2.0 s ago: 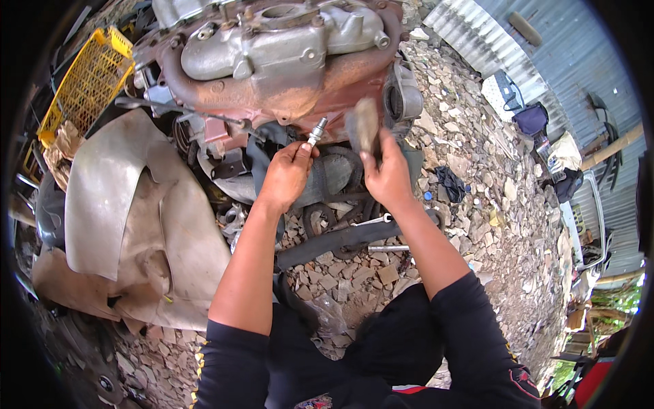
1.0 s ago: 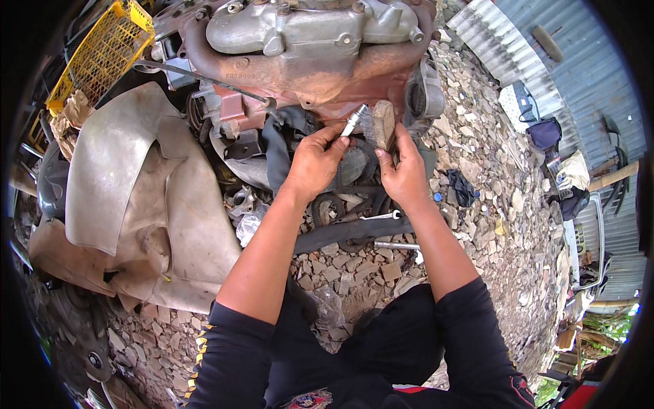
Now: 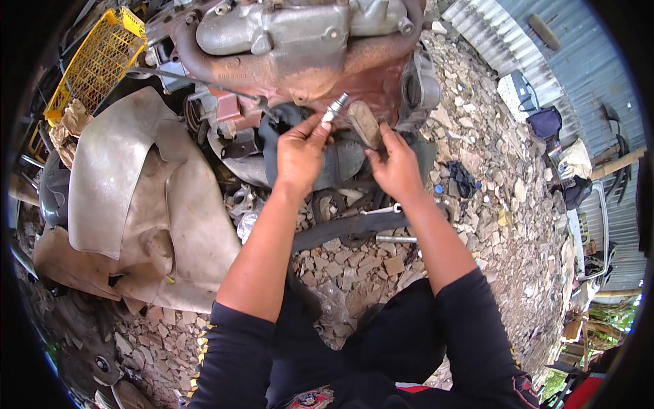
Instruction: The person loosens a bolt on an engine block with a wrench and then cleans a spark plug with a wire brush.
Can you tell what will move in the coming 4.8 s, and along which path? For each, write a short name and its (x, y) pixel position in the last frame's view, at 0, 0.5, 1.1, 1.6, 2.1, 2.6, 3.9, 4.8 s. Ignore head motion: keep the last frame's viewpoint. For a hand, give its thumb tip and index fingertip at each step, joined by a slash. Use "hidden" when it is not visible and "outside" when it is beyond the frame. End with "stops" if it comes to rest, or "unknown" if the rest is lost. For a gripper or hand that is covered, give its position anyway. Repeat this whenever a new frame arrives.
spark plug: (334, 108) (327, 107) (326, 114) (329, 115) (323, 116) (320, 128) (328, 156) (335, 151)
wooden wire brush: (365, 126) (379, 173) (362, 195) (355, 198) (344, 199) (351, 199) stops
left hand: (331, 123)/(330, 114) (320, 123)/(323, 120) (320, 126)/(319, 122) (322, 127)/(322, 124) (313, 129)/(317, 127) (313, 138)/(309, 134) (339, 178)/(328, 176) (351, 181)/(337, 173)
right hand: (372, 146)/(383, 120) (393, 191)/(391, 173) (385, 202)/(375, 190) (373, 200)/(360, 191) (376, 188)/(367, 178) (359, 217)/(358, 208) (366, 193)/(368, 190) (397, 225)/(399, 227)

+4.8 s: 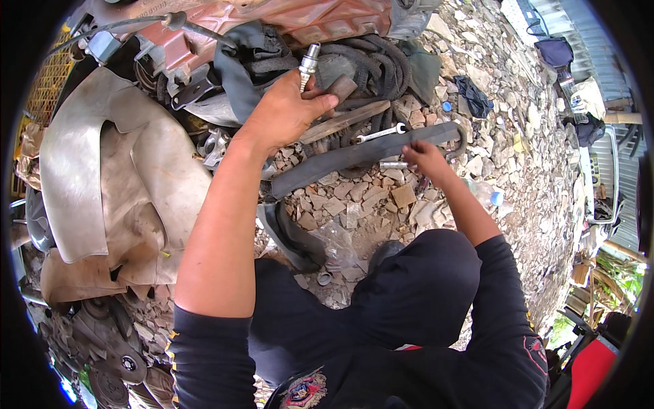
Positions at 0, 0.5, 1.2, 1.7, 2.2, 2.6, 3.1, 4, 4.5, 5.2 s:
spark plug: (308, 64) (296, 62) (239, 102) hidden hidden hidden hidden hidden hidden outside
metal spark plug socket: (340, 90) (333, 81) (315, 106) hidden hidden hidden hidden hidden hidden hidden
black-handled screwdriver: hidden (424, 178) (456, 167) hidden hidden hidden hidden hidden hidden outside
left hand: (334, 98)/(316, 92) (325, 90)/(307, 86) (307, 128)/(277, 129) unknown
right hand: (403, 149)/(406, 151) (418, 184)/(429, 172) (462, 184)/(452, 154) unknown

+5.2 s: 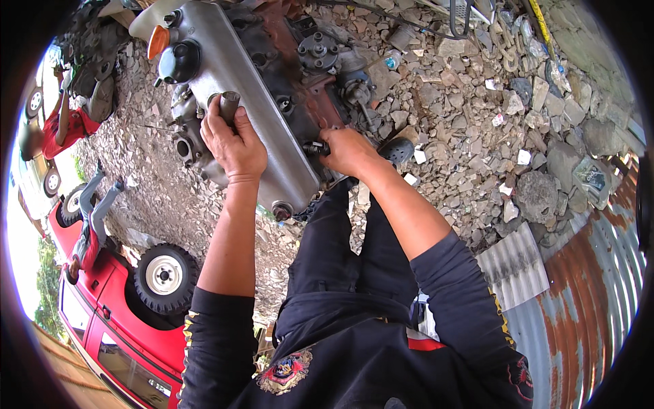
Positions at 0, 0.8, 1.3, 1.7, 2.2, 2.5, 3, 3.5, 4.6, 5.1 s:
spark plug: (313, 147) (308, 148) (335, 124) (337, 111) (338, 108) (330, 97) (329, 106) hidden hidden hidden
metal spark plug socket: (229, 106) (228, 108) (228, 107) (229, 105) (237, 103) (240, 103) (240, 103) (230, 100) (224, 133) (217, 131)
black-handled screwdriver: (325, 148) (369, 149) (352, 117) (366, 111) (363, 109) (348, 99) (342, 104) (343, 105) hidden hidden
left hand: (241, 107)/(217, 96) (241, 108)/(216, 97) (243, 108)/(218, 96) (244, 106)/(219, 94) (246, 107)/(224, 94) (245, 108)/(224, 95) (246, 107)/(224, 94) (236, 106)/(213, 96) (229, 142)/(212, 137) (222, 168)/(212, 159)
right hand: (325, 159)/(325, 142) (323, 154)/(318, 145) (345, 130)/(347, 122) (349, 119)/(349, 115) (348, 114)/(348, 112) (336, 108)/(339, 102) (337, 114)/(344, 104) (338, 118)/(348, 97) (335, 83)/(343, 73) (348, 92)/(345, 68)

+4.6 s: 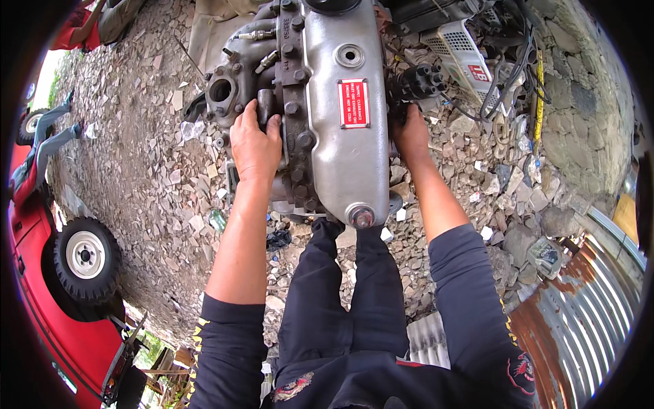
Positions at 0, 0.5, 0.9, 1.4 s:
left hand: (273, 117)/(252, 102) (258, 141)/(248, 124) (249, 219)/(245, 214) (294, 204)/(280, 199)
right hand: (395, 115)/(405, 110) (404, 128)/(409, 106) (433, 145)/(438, 122) (450, 233)/(454, 222)

